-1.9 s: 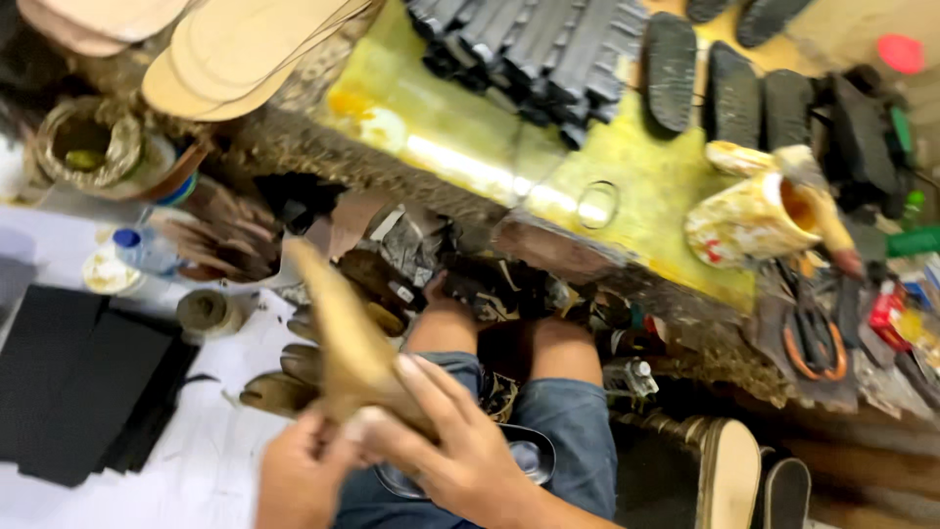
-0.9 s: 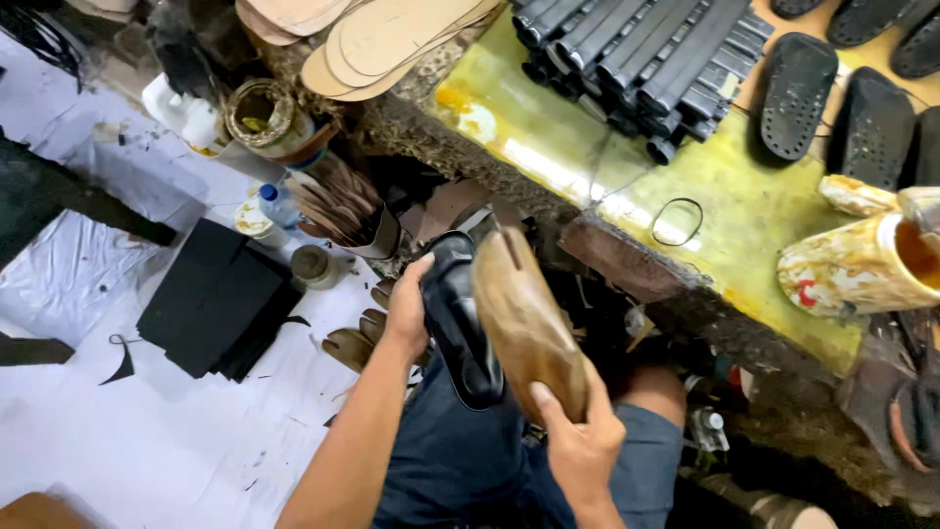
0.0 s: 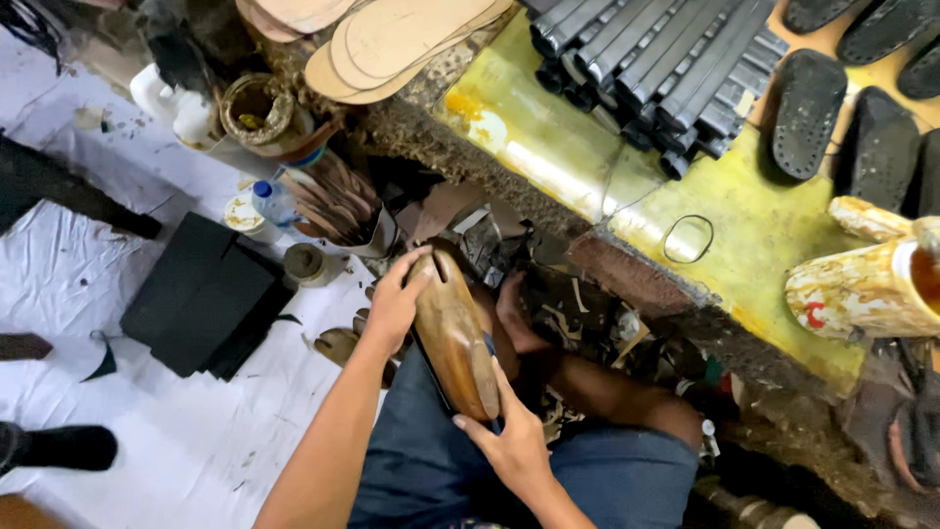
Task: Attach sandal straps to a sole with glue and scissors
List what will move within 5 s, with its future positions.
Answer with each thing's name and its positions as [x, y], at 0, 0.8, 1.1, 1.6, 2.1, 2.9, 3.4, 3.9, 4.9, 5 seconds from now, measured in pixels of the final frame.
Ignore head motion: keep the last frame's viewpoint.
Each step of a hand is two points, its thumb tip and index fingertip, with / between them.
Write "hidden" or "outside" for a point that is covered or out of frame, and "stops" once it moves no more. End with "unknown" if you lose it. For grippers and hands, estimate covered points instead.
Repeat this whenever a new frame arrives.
wooden shoe last: [457, 335] [424, 350] [427, 344] [452, 346] [549, 373] [514, 355] [533, 351] [526, 331] [508, 361] [463, 353]
black sandal sole: [441, 385] hidden hidden hidden [556, 413] [514, 389] [534, 380] [526, 356] [452, 349] hidden
black rubber band: [687, 238] [687, 238] [687, 238] [687, 238] [687, 238] [610, 318] [566, 333] [530, 331] [580, 446] [501, 439]
left hand: [425, 267]/[433, 249] [392, 286]/[393, 266] [394, 276]/[395, 264] [419, 275]/[419, 264] [470, 327]/[472, 307] [529, 428]/[519, 306] [549, 421]/[546, 315] [543, 385]/[526, 298] [412, 279]/[452, 266] [404, 267]/[430, 241]
right hand: [462, 418]/[494, 361] [442, 434]/[467, 379] [445, 430]/[476, 373] [483, 428]/[517, 372] [564, 458]/[563, 328] [637, 282]/[634, 282] [580, 351]/[572, 351] [590, 353]/[586, 346] [556, 451]/[593, 374] [484, 449]/[518, 378]

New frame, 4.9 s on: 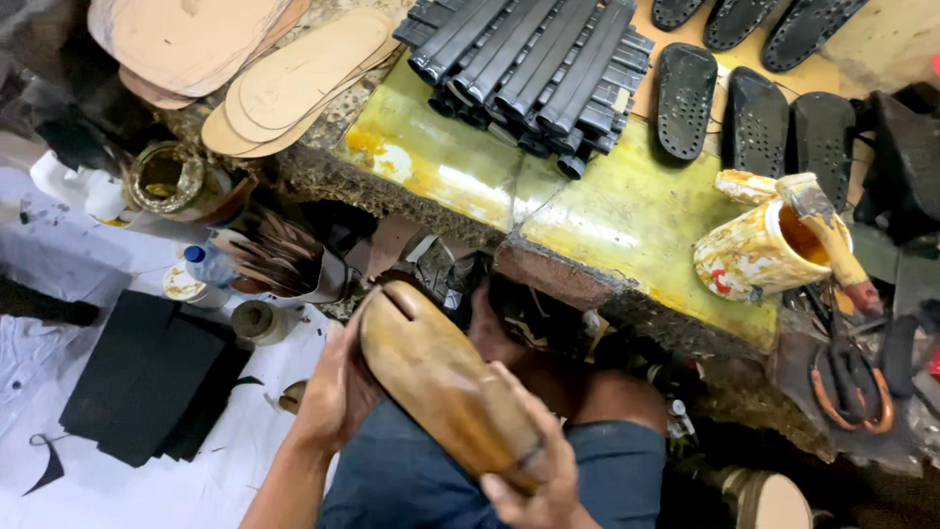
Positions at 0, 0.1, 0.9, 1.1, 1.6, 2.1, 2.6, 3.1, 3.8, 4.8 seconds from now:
wooden shoe last: [448, 385] [403, 387] [380, 388] [388, 379] [396, 394] [392, 395] [377, 414] [385, 439] [395, 420] [366, 397]
black rubber band: [529, 456] [453, 465] [426, 452] [461, 442] [464, 418] [456, 421] [435, 466] [410, 520] hidden hidden
black sandal strap: [580, 66] [580, 66] [580, 66] [580, 66] [580, 66] [580, 66] [598, 52] [616, 99] [565, 75] [390, 32]
left hand: [340, 322]/[386, 301] [332, 312]/[360, 281] [340, 322]/[335, 289] [344, 325]/[348, 294] [342, 356]/[347, 347] [341, 364]/[337, 350] [371, 363]/[368, 365] [382, 380]/[377, 364] [394, 388]/[386, 374] [361, 190]/[413, 185]
right hand: [503, 465]/[532, 382] [436, 478]/[459, 400] [418, 477]/[437, 404] [451, 455]/[466, 379] [582, 243]/[576, 221] [569, 152]/[591, 88] [600, 102]/[614, 84] [660, 121]/[675, 102] [574, 120]/[585, 97] [514, 151]/[523, 138]

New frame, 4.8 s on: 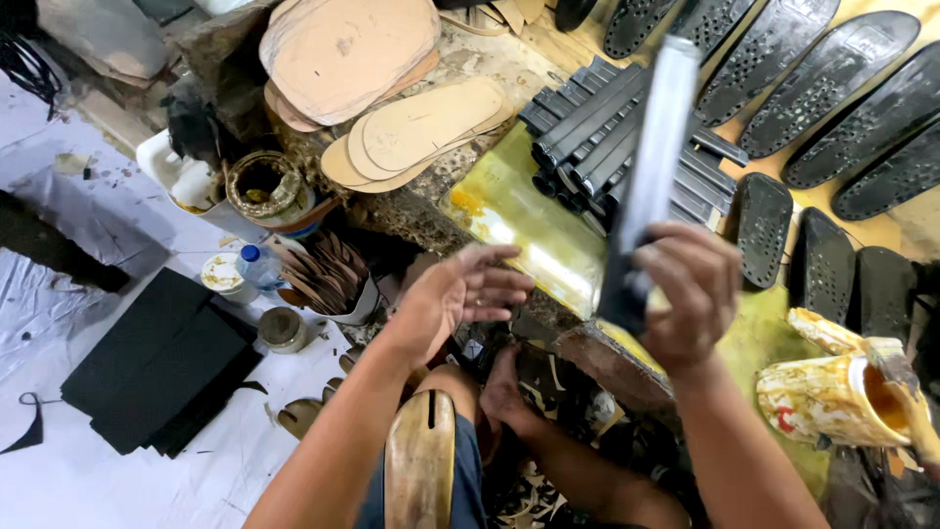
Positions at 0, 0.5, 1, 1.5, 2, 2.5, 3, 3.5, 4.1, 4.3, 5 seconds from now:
black sandal strap: [651, 184] [446, 154] [436, 145] stops
black sandal strap: [587, 115] [587, 115] [587, 115] [599, 110] [492, 53] [398, 135] stops
black sandal strap: [611, 144] [611, 144] [611, 144] [611, 144] [611, 144] [611, 144] [625, 125] [545, 100] [359, 111] [364, 115] [358, 119]
black sandal strap: [656, 162] [656, 162] [663, 160] [665, 170] [670, 172] [675, 163] [742, 210] [690, 246] [485, 172] [483, 155] [482, 164]
black sandal strap: hidden hidden hidden hidden hidden hidden hidden hidden [611, 183] [611, 183] [610, 155]
left hand: [474, 255]/[512, 256] [457, 159]/[433, 131] [508, 123]/[493, 106] [571, 148]/[550, 152] [438, 109]/[428, 114] [366, 186]/[350, 186] [613, 161]/[576, 158] [489, 184]/[491, 173] [320, 167]/[317, 161] [315, 158]/[307, 155] [395, 413]/[392, 399]
right hand: [638, 261]/[653, 253] [602, 241]/[631, 207] [613, 220]/[635, 194] [646, 236]/[654, 211] [655, 238]/[665, 214] [660, 226]/[672, 206] [731, 320]/[760, 316] [685, 351]/[711, 353] [481, 250]/[476, 230] [463, 235]/[473, 194] [640, 201]/[647, 185]

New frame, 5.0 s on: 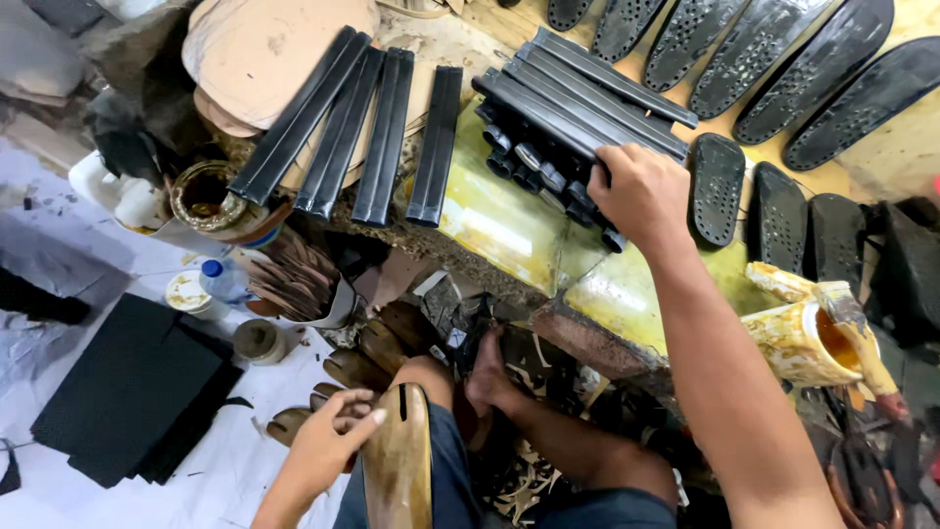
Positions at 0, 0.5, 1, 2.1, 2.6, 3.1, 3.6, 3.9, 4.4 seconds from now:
wooden shoe last: [398, 460] [400, 476] [391, 514] [391, 514] [391, 514] [391, 514] [391, 515] [422, 507] [419, 453]
black sandal sole: hidden hidden hidden hidden hidden hidden hidden [408, 414] [416, 364]
black sandal strap: [558, 129] [545, 167] [509, 208] [453, 354] [475, 414] [573, 443] [485, 449] [503, 444] [506, 406]
black sandal strap: [576, 115] [573, 154] [531, 169] [535, 135] [568, 237] stops
left hand: [376, 412]/[372, 397] [391, 426]/[385, 422] [507, 259]/[479, 238] [436, 302]/[457, 279] [458, 333]/[474, 309] [380, 409]/[362, 380] [393, 452]/[375, 436] [429, 444]/[412, 419] [422, 427]/[407, 380]
right hand: [595, 172]/[599, 156] [617, 199]/[609, 185] [604, 254]/[591, 235] [543, 163]/[569, 96] [477, 413]/[472, 412] [556, 445]/[547, 437] [447, 472]/[452, 451] [463, 476]/[474, 448] [463, 426]/[480, 400]

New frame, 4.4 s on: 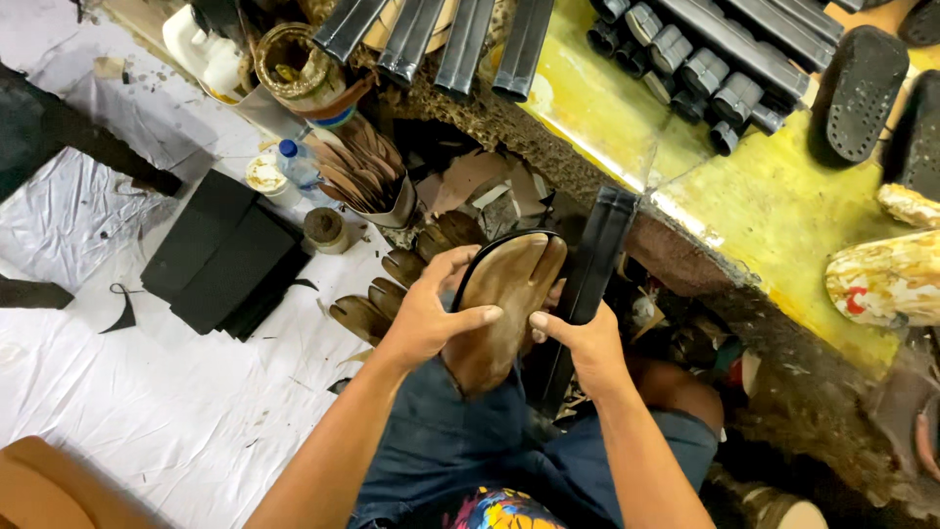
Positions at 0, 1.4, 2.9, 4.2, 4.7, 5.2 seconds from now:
wooden shoe last: [502, 312] [480, 353] hidden hidden hidden hidden
black sandal sole: [492, 250] [475, 334] [472, 316] stops
black sandal strap: [582, 297] [611, 440] [556, 426] [563, 445] [628, 318] [696, 187]
left hand: [494, 306]/[482, 262] [487, 365]/[490, 335] [477, 329]/[512, 288] [485, 336]/[503, 298] [497, 341]/[489, 316] [502, 336]/[493, 320]
right hand: [531, 316]/[550, 296] [610, 402]/[599, 403] [537, 353]/[546, 376] [538, 372]/[550, 386] [750, 153]/[754, 117] outside

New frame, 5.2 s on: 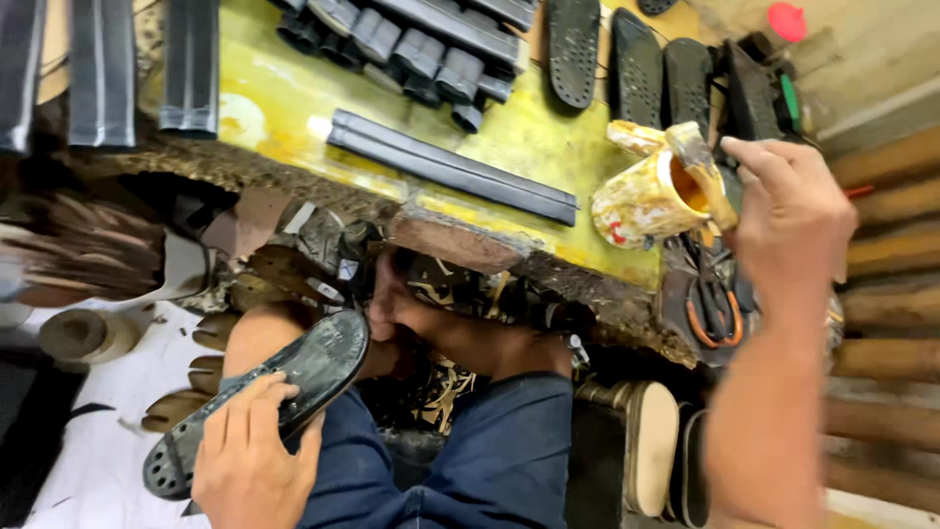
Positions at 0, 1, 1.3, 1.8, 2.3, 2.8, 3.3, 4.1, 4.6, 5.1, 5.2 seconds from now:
wooden shoe last: hidden [294, 429] [298, 420] [305, 404] [432, 479] [422, 485] [422, 485] [422, 485] [422, 485] [430, 482] [430, 482]
black sandal sole: [261, 403] [254, 410] [255, 412] [287, 337] hidden hidden hidden hidden hidden hidden hidden
black rubber band: hidden hidden hidden hidden [370, 524] outside outside outside outside [361, 520] [362, 517]
black sandal strap: [452, 166] [452, 166] [452, 166] [427, 158] [432, 194] [381, 279] [391, 333] [328, 265] [435, 276] [592, 379] [578, 403]
wooden-handled glue brush: [705, 179] [538, 273] [488, 301] [449, 145] [472, 222] [436, 320] [469, 257] [705, 156] [691, 174] stops
left hand: [309, 403]/[290, 392] [303, 422]/[280, 400] [299, 426]/[279, 402] [311, 384]/[301, 345] [453, 461]/[446, 428] [349, 305]/[324, 255] [361, 259]/[348, 201] [273, 224]/[269, 213] [365, 272]/[349, 241] [469, 464]/[439, 456] [469, 466]/[447, 451]
right hand: [763, 167]/[737, 144] [481, 171]/[452, 203] [454, 300]/[447, 284] [437, 151]/[439, 124] [434, 242]/[452, 204] [405, 332]/[418, 294] [414, 241]/[413, 211] [681, 152]/[719, 110] [644, 284]/[685, 194] [569, 377]/[558, 351] [569, 396]/[553, 377]

